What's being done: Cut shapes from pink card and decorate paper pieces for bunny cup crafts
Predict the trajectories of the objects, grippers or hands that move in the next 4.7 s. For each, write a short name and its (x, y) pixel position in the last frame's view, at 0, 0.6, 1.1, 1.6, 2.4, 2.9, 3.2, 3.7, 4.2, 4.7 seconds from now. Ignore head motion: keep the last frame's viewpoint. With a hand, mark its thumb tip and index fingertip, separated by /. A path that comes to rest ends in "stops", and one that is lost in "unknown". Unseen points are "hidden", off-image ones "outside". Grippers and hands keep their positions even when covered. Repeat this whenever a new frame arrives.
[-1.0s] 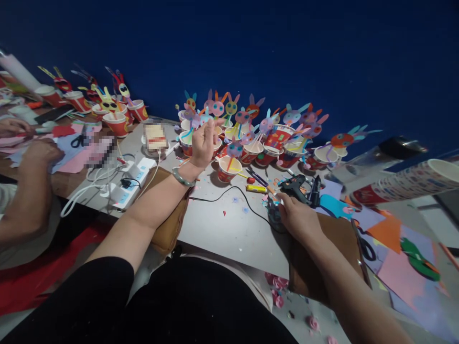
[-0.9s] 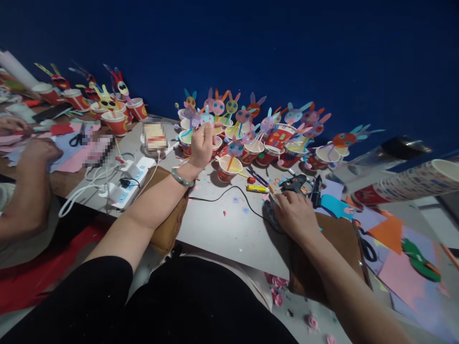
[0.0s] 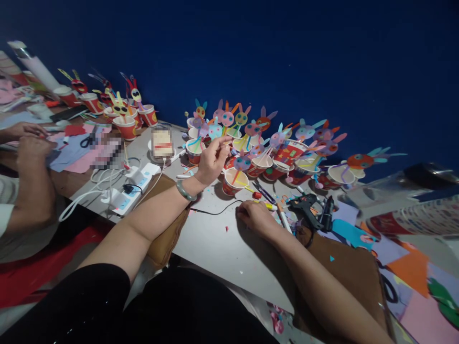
yellow glue tube: (270, 206) (270, 206) (270, 206) (270, 206) (270, 206) (270, 206) (270, 206) (256, 203) (285, 190) (291, 190)
small purple paper circle: (250, 202) (261, 190) (258, 193) (257, 194) (261, 190) (260, 192) (260, 192) (258, 190) (261, 192) (262, 199)
left hand: (229, 146)/(232, 140) (255, 184)/(259, 171) (258, 196)/(256, 193) (254, 195)/(252, 195) (254, 189)/(250, 182) (261, 197)/(258, 193) (261, 195)/(257, 193) (259, 191)/(253, 189) (263, 189)/(257, 191) (264, 199)/(259, 206)
right hand: (242, 213)/(239, 216) (261, 191)/(265, 191) (257, 194)/(268, 187) (258, 192)/(260, 191) (263, 189)/(264, 193) (261, 193)/(263, 197) (260, 192)/(262, 198) (266, 207)/(263, 204) (271, 192)/(276, 189) (268, 201)/(281, 180)

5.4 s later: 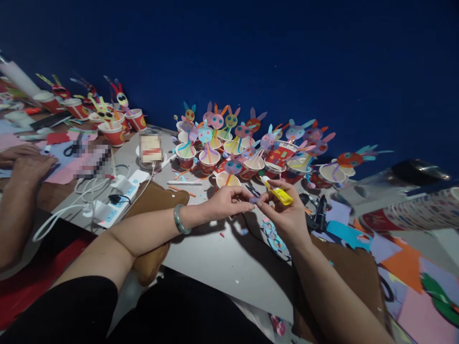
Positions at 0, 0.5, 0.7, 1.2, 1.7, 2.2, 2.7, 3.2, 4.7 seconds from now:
yellow glue tube: (278, 193) (288, 203) (280, 205) (271, 205) (276, 199) (279, 193) (276, 203) (270, 210) (282, 195)
small purple paper circle: (254, 201) (250, 195) (249, 194) (250, 196) (248, 193) (248, 193) (249, 196) (250, 199) (252, 204)
left hand: (256, 207)/(254, 203) (254, 194)/(250, 199) (253, 195)/(251, 200) (251, 198)/(249, 203) (247, 194)/(248, 199) (246, 192)/(247, 196) (245, 200)/(251, 201) (244, 200)/(250, 203) (254, 203)/(252, 205)
right hand: (256, 201)/(267, 184) (273, 201)/(270, 189) (265, 206)/(263, 195) (257, 205)/(258, 199) unknown

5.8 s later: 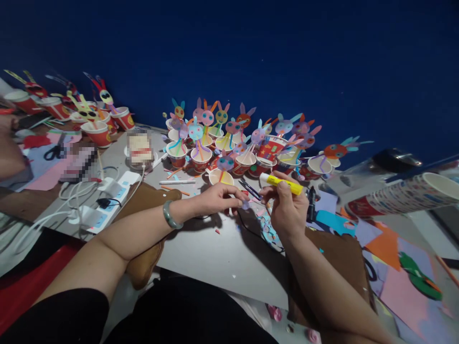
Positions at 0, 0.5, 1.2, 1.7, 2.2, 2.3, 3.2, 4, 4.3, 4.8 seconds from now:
yellow glue tube: (283, 183) (261, 206) (270, 200) (261, 200) (260, 202) (261, 200) (262, 199) (269, 196) (262, 199) (261, 199)
small purple paper circle: (245, 205) (240, 192) (239, 189) (241, 191) stops
left hand: (245, 203)/(244, 206) (241, 191)/(242, 195) (238, 189)/(242, 192) (239, 192)/(242, 193) stops
right hand: (282, 179)/(273, 174) (250, 204)/(253, 198) (257, 198)/(261, 193) (252, 200)/(253, 194) (248, 201)/(251, 196) (250, 198)/(252, 193) (251, 198)/(253, 193) (258, 192)/(260, 193) (252, 197)/(253, 194) (251, 196)/(254, 193)

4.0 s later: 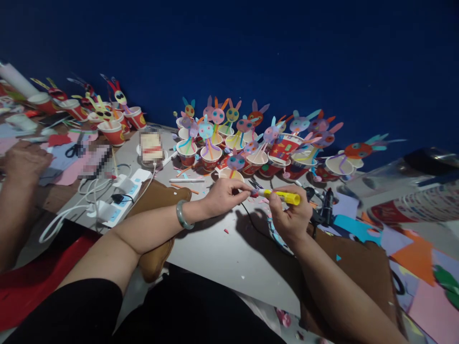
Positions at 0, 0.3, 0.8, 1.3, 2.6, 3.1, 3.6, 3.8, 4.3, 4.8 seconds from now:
yellow glue tube: (283, 197) (276, 201) (275, 200) (276, 199) (282, 199) (281, 199) (279, 203) (272, 200) (272, 200) (276, 199)
right hand: (271, 193)/(273, 193) (265, 198)/(266, 195) (264, 197)/(267, 193) (264, 197)/(267, 193) (272, 197)/(275, 193) (270, 197)/(274, 193) (267, 200)/(270, 194) (261, 199)/(263, 195) (263, 199)/(264, 194) (265, 195)/(267, 194)

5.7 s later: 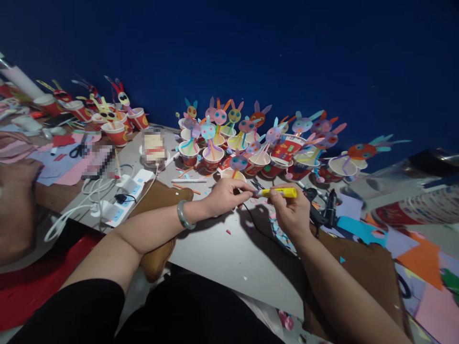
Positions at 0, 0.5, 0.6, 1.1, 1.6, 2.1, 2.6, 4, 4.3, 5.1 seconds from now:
yellow glue tube: (280, 192) (263, 198) (262, 200) (264, 205) stops
red paper cup with purple-faced bunny: (233, 177) (233, 177) (233, 177) (233, 177) (233, 177) (233, 177) (233, 177) (231, 182) (236, 185) (238, 185)
left hand: (252, 193)/(258, 193) (254, 189)/(255, 192) (254, 190)/(256, 192) (255, 193)/(256, 196) (257, 199)/(255, 203) (258, 204)/(253, 198) (256, 196)/(251, 198) (238, 189)/(230, 166) (241, 196)/(235, 168) (242, 195)/(234, 176)
right hand: (271, 188)/(272, 191) (262, 202)/(271, 206) (263, 207)/(270, 207) (265, 195)/(267, 194) (260, 201)/(261, 202) (257, 200)/(264, 206) (256, 199)/(260, 201) (253, 184)/(260, 187) (251, 188)/(256, 191) (253, 192)/(256, 196)

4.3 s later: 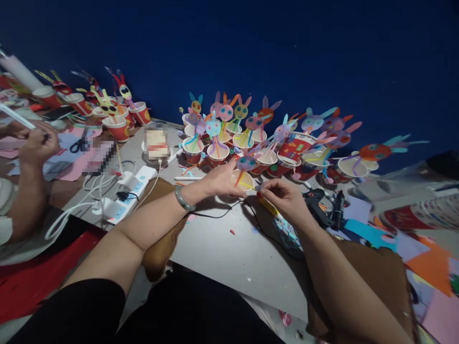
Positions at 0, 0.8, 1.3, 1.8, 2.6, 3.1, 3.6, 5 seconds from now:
left hand: (247, 196)/(241, 167) (248, 195)/(239, 175) (252, 194)/(239, 173) (247, 191)/(239, 178) (250, 190)/(241, 180) stops
right hand: (257, 189)/(262, 191) (259, 192)/(262, 196) (260, 194)/(261, 198) (258, 200)/(258, 202) (258, 201)/(257, 203) (257, 198)/(258, 201) (257, 195)/(261, 199) (254, 197)/(257, 195)

